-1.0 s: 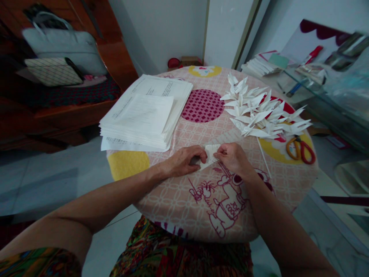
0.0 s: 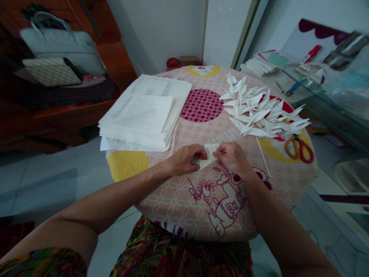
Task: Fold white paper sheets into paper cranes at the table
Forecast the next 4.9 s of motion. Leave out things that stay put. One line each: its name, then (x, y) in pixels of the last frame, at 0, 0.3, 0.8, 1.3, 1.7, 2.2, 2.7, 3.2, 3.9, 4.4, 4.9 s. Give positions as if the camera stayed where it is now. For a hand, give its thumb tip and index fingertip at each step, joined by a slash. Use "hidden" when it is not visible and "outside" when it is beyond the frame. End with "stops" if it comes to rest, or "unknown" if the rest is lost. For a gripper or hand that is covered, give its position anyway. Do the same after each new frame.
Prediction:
left hand: (195, 165)/(204, 160) (195, 166)/(204, 160) (204, 168)/(205, 161) (205, 164)/(204, 165) (200, 166)/(201, 167) (197, 161)/(206, 161) (201, 163)/(210, 160) (200, 163)/(212, 163) (201, 164)/(213, 166) (201, 164)/(215, 164) (201, 164)/(216, 163)

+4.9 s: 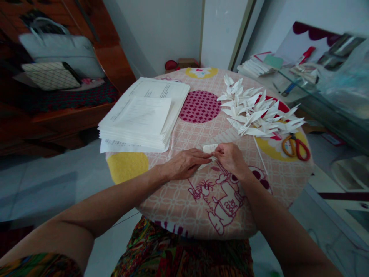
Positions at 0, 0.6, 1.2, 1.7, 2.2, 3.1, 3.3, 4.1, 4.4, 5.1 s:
small folded white origami paper: (210, 152) (212, 153) (212, 153) (211, 152) (210, 152) (211, 152) (211, 151) (204, 157) (207, 151) (211, 149)
left hand: (200, 164)/(214, 163) (198, 166)/(213, 164) (199, 165)/(213, 164) (196, 162)/(214, 165) (195, 161)/(215, 164) (197, 162)/(212, 167) (196, 162)/(212, 166) (204, 152)/(209, 145) (214, 137)/(210, 139) (212, 144)/(214, 134)
right hand: (213, 152)/(214, 155) (218, 157)/(218, 155) (221, 155)/(219, 154) (213, 162)/(213, 164) (212, 163)/(211, 165) (204, 166)/(204, 170) (204, 161)/(208, 169) (212, 148)/(213, 143) (213, 146)/(213, 146) (219, 143)/(215, 144)

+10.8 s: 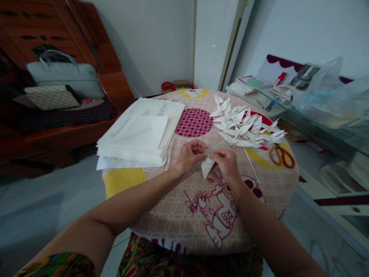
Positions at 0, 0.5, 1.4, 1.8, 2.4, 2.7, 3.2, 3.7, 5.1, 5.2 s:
small folded white origami paper: (207, 165) (206, 162) (207, 158) (208, 159) (208, 163) (208, 165) (210, 164) (208, 168) (208, 154) (209, 155)
left hand: (209, 156)/(206, 149) (208, 155)/(206, 149) (209, 151)/(205, 153) (209, 152)/(204, 153) (210, 153)/(205, 156) (211, 153)/(205, 157) (210, 151)/(203, 156) (214, 154)/(206, 161) (208, 153)/(205, 146) (209, 156)/(206, 146)

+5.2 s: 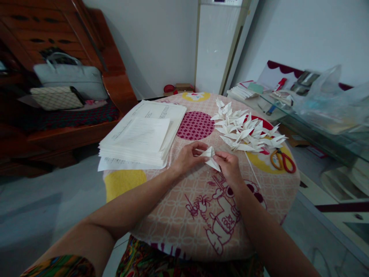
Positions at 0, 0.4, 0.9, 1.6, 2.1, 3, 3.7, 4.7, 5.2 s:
small folded white origami paper: (210, 158) (209, 162) (208, 157) (207, 154) (208, 153) (207, 156) (209, 154) (206, 152) (205, 149)
left hand: (210, 159)/(207, 149) (207, 156)/(207, 147) (207, 160)/(207, 149) (204, 155)/(205, 143) (204, 153)/(205, 143) (203, 158)/(206, 147) (207, 163)/(207, 146) (204, 160)/(205, 142) (204, 157)/(205, 140)
right hand: (212, 157)/(210, 155) (213, 157)/(211, 156) (214, 154)/(212, 155) (215, 155)/(213, 151) (218, 152)/(215, 158) (216, 155)/(214, 157) (223, 150)/(217, 154) (220, 154)/(217, 153) (216, 155)/(212, 155)

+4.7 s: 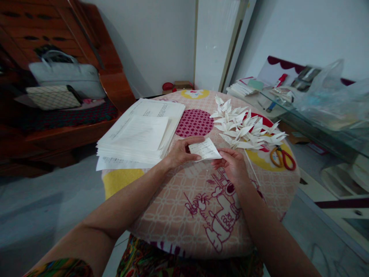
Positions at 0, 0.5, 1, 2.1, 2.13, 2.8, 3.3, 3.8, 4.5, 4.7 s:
small folded white origami paper: (205, 150) (204, 147) (206, 152) (207, 156) (207, 156) (209, 157) (209, 157) (207, 160) (203, 161) (203, 160)
left hand: (203, 159)/(204, 140) (203, 156)/(204, 138) (203, 159)/(207, 146) (210, 159)/(210, 156) (210, 159)/(210, 156) (209, 159)/(209, 160) (207, 157)/(207, 160) (202, 153)/(201, 155) (202, 154)/(199, 153) (197, 158)/(196, 153)
right hand: (219, 152)/(216, 151) (215, 154)/(211, 153) (214, 156)/(210, 151) (217, 149)/(207, 150) (217, 149)/(206, 150) (217, 148)/(205, 150) (216, 149)/(206, 149) (214, 160)/(211, 151) (208, 165)/(203, 168) (208, 165)/(202, 166)

